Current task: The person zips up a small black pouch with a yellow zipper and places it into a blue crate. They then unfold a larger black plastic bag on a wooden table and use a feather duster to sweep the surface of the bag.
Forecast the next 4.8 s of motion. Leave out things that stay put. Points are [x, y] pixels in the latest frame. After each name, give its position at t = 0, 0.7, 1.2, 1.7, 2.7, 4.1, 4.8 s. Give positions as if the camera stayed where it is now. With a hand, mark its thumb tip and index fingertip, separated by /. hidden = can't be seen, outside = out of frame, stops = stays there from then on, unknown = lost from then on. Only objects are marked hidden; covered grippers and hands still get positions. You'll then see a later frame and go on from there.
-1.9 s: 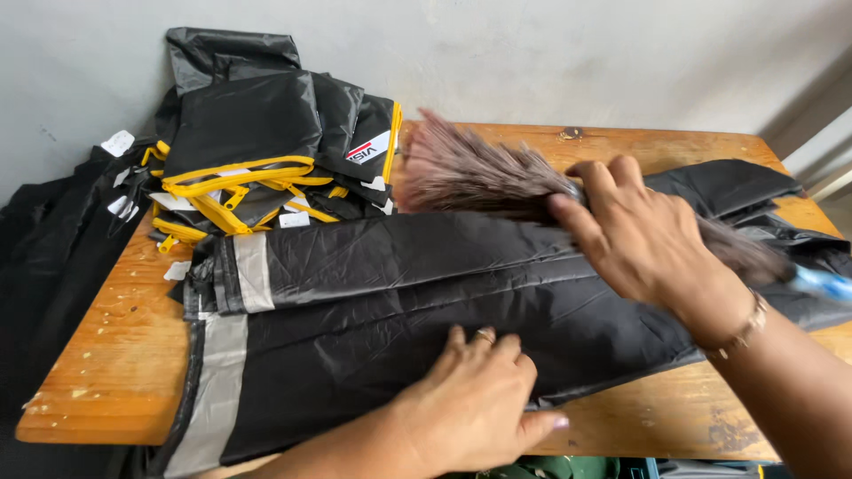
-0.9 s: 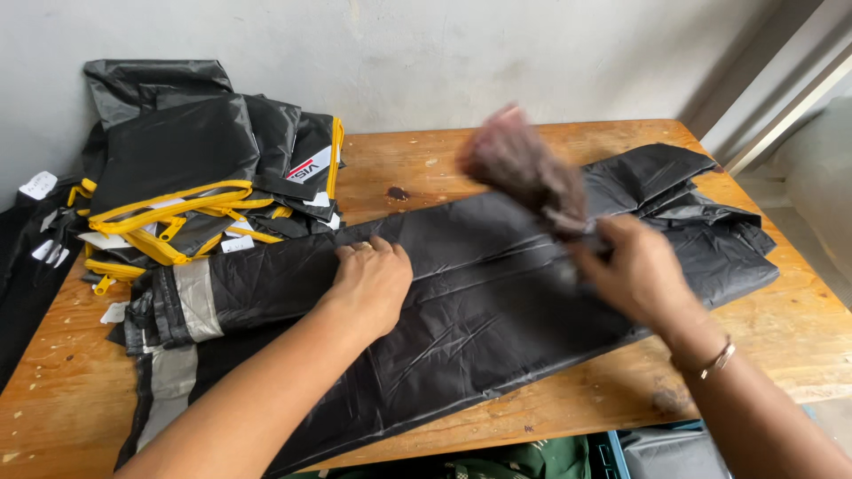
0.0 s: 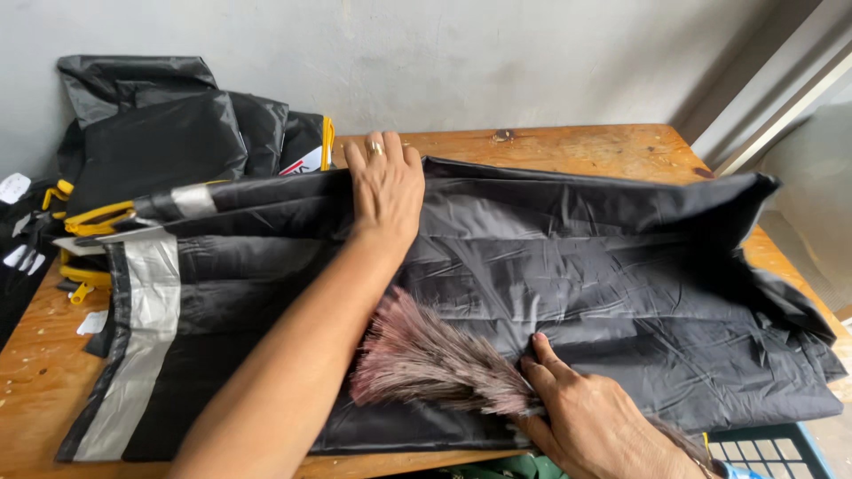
feather duster with blue handle: [506, 392] [542, 257] [458, 271] [451, 299] [464, 257] [440, 250] [495, 283]
large black plastic bag with silver stripe: [459, 293] [457, 301] [452, 320] [442, 335] [472, 301] [450, 319] [449, 311]
left hand: [405, 176]/[408, 175] [418, 260]/[405, 232] [422, 267]/[407, 227] [397, 263]/[400, 205] [493, 337]/[475, 278] [429, 283]/[412, 283] [411, 277]/[398, 239]
right hand: [523, 422]/[523, 368] [579, 286]/[557, 268] [507, 300]/[479, 272] [514, 307]/[478, 277] [547, 297]/[528, 260] [538, 311]/[503, 272] [590, 365]/[555, 316]

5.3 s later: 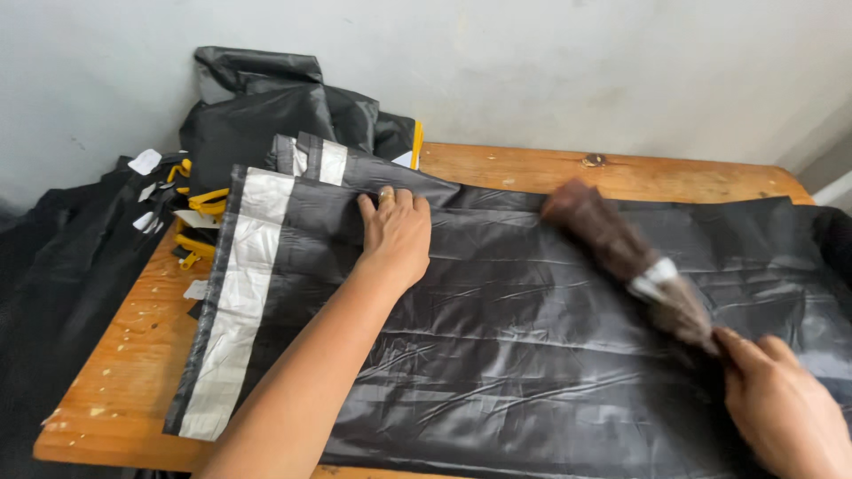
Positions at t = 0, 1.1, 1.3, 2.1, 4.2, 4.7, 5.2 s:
feather duster with blue handle: [655, 279] [721, 268] [623, 303] [583, 236] [727, 329] [694, 304] [502, 352]
left hand: [418, 255]/[419, 216] [423, 213]/[414, 198] [411, 211]/[412, 190] [531, 405]/[496, 326] [363, 375]/[374, 325] [465, 410]/[410, 330] [490, 424]/[421, 339]
right hand: [732, 374]/[724, 335] [774, 366]/[752, 332] [699, 368]/[678, 364] [664, 312]/[630, 268] [745, 387]/[737, 357] [761, 430]/[737, 361] [613, 445]/[574, 382]

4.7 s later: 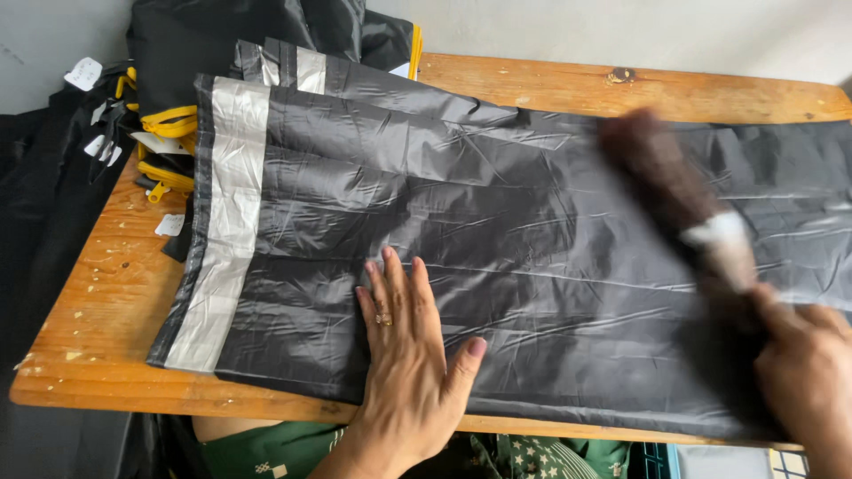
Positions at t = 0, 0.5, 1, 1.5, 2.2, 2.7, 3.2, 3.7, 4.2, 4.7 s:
feather duster with blue handle: [716, 236] [510, 288] [479, 290] [537, 235] [516, 297] [632, 168] [593, 266] [605, 310] [589, 223] [718, 180]
large black plastic bag with silver stripe: [546, 266] [550, 253] [557, 257] [577, 294] [584, 263] [571, 274] [574, 230] [568, 242] [555, 268] [547, 244]
left hand: [478, 351]/[413, 265] [503, 364]/[425, 275] [516, 368]/[445, 278] [508, 365]/[449, 284] [499, 360]/[442, 293] [486, 342]/[436, 280] [420, 150]/[415, 140] [454, 122]/[449, 128] [456, 126]/[443, 126] [461, 131]/[447, 122]
right hand: [771, 361]/[756, 294] [623, 379]/[586, 318] [570, 375]/[541, 321] [614, 328]/[582, 280] [635, 361]/[588, 312] [690, 251]/[665, 210] [713, 293]/[661, 273] [705, 312]/[663, 313] [668, 277]/[637, 260] [761, 285]/[729, 251]

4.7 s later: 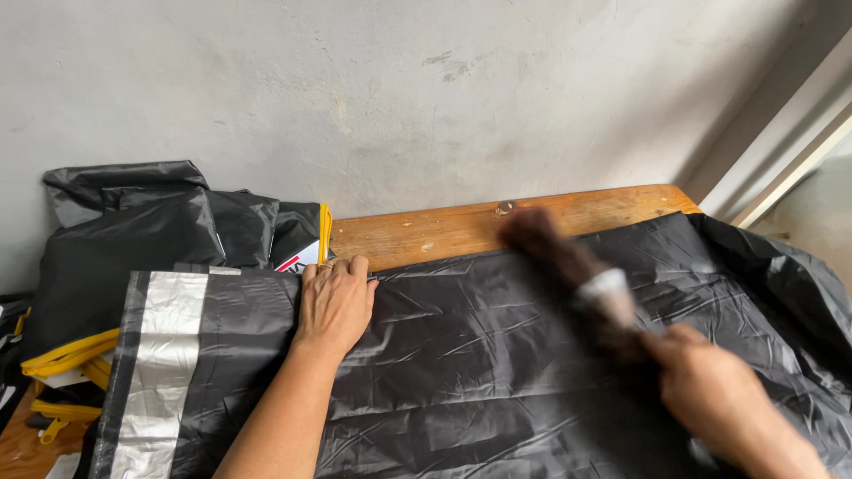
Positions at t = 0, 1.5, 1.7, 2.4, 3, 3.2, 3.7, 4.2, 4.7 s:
feather duster with blue handle: [604, 290] [592, 346] [702, 301] [660, 318] [591, 365] [545, 405] [498, 474] [539, 428] [638, 329]
large black plastic bag with silver stripe: [479, 379] [477, 384] [477, 383] [480, 392] [479, 397] [479, 360] [475, 382] [471, 363] [472, 379]
left hand: [377, 288]/[362, 284] [413, 305]/[400, 303] [414, 306]/[400, 302] [412, 305]/[396, 302] [400, 298]/[389, 289] [392, 295]/[383, 279] [380, 294]/[359, 281] [359, 306]/[360, 293] [373, 300]/[363, 298]
right hand: [673, 384]/[638, 353] [694, 439]/[653, 394] [751, 407]/[731, 360] [744, 451]/[701, 382] outside/[658, 433] [663, 474]/[602, 431] outside/[573, 468] outside/[614, 444] [720, 452]/[692, 401]

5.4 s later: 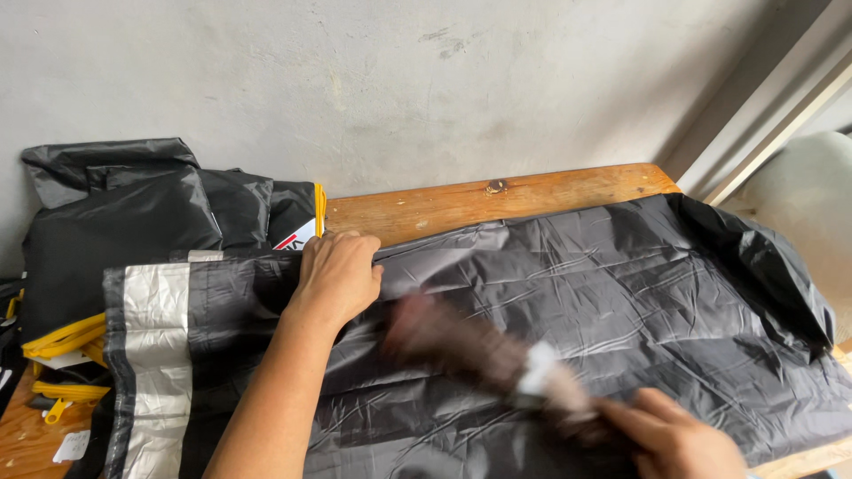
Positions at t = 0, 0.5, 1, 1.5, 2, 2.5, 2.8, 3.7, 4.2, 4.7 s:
feather duster with blue handle: [538, 373] [586, 330] [578, 335] [562, 388] [695, 325] [514, 387] [699, 323] [535, 337] [500, 317] [617, 315]
large black plastic bag with silver stripe: [486, 319] [477, 361] [486, 367] [494, 329] [493, 370] [484, 337] [475, 359] [473, 371] [470, 363] [459, 375]
left hand: [378, 275]/[364, 278] [402, 294]/[385, 277] [416, 288]/[403, 293] [397, 289]/[405, 296] [390, 297]/[406, 301] [415, 315]/[417, 268] [448, 459]/[418, 383] outside/[397, 444] outside/[402, 439] outside/[329, 434]
right hand: [647, 455]/[607, 398] [659, 426]/[639, 377] [644, 417]/[630, 378] [655, 452]/[626, 418] [751, 423]/[742, 393] [606, 472]/[581, 414] [734, 419]/[730, 385] [627, 411]/[595, 360] [582, 414]/[534, 362] [687, 415]/[655, 360]

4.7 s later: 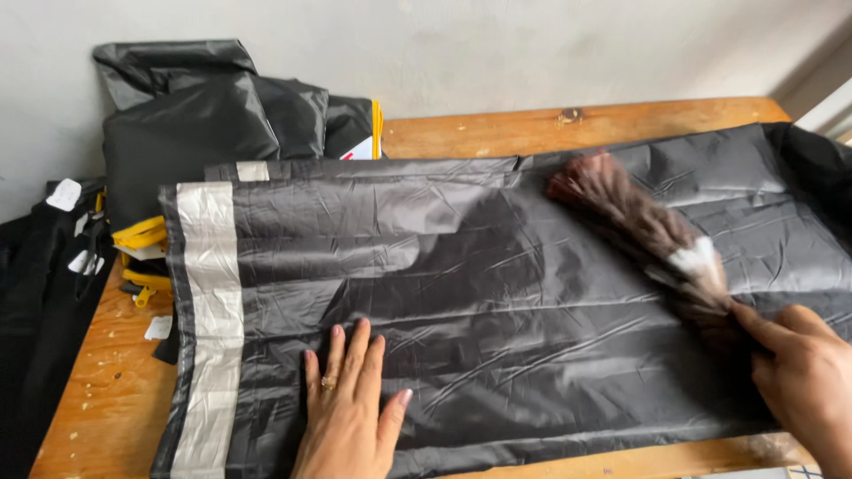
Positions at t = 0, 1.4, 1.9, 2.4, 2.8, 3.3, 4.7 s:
feather duster with blue handle: [690, 262] [544, 347] [542, 346] [551, 343] [549, 340] [549, 340] [576, 307]
large black plastic bag with silver stripe: [513, 306] [520, 273] stops
right hand: [752, 370]/[726, 312] [635, 394]/[606, 354] [621, 388]/[605, 352] [628, 377]/[615, 352] [624, 381]/[617, 353] [623, 380]/[619, 353] [675, 389]/[632, 339]

